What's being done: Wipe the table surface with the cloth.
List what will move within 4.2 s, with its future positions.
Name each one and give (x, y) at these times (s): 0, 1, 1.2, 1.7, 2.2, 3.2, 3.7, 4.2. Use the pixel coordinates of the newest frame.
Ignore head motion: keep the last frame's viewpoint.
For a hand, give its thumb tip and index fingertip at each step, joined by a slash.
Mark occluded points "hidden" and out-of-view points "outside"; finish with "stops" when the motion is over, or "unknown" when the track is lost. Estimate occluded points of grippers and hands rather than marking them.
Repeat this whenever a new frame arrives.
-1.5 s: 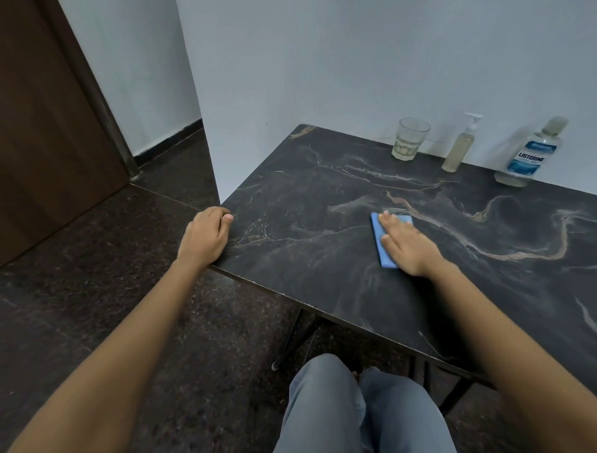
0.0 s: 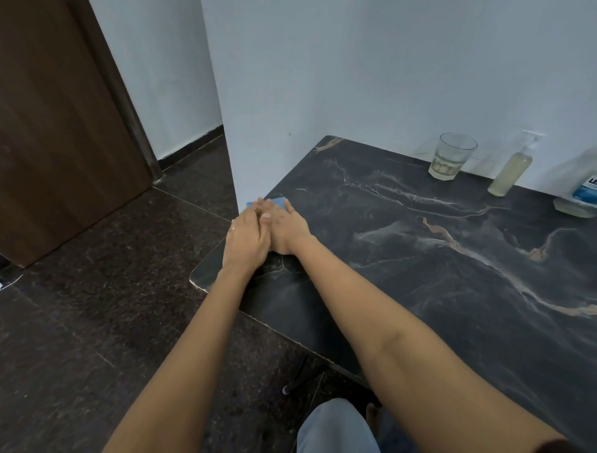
blue folded cloth: (269, 207) (437, 310) (332, 323) (374, 242) outside (425, 295) outside (582, 436)
left hand: (267, 214)/(263, 212) (283, 222)/(285, 236) (274, 220)/(287, 228) (331, 240)/(326, 243) (392, 274)/(380, 269) (399, 281)/(396, 287) (476, 318)/(461, 307) (473, 311)/(463, 307)
right hand: (261, 235)/(259, 203) (421, 303)/(426, 276) (315, 316)/(317, 279) (370, 235)/(371, 217) outside (432, 288)/(433, 263) outside (557, 411)/(569, 370)

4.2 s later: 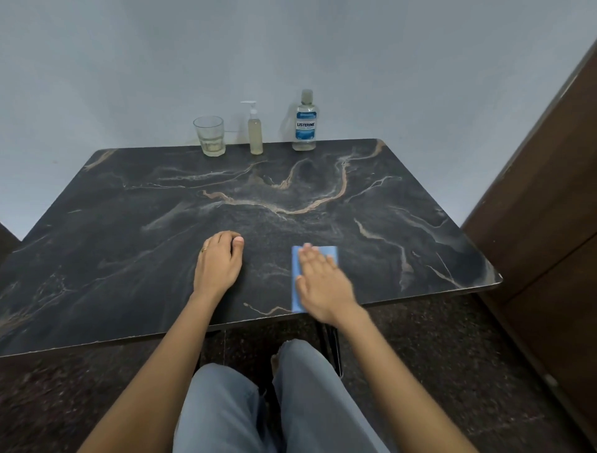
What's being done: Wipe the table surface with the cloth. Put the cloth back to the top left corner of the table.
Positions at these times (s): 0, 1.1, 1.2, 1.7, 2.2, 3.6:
blue folded cloth: (312, 276) (424, 211) (438, 222) (364, 274) (224, 272) (149, 154)
left hand: (237, 239)/(238, 241) (267, 219)/(265, 222) (265, 218)/(264, 223) (249, 211)/(257, 212) (168, 222)/(180, 229) (142, 191)/(146, 200)
right hand: (295, 271)/(298, 244) (423, 207)/(427, 197) (438, 221)/(445, 211) (353, 268)/(363, 246) (210, 266)/(212, 240) (162, 152)/(171, 148)

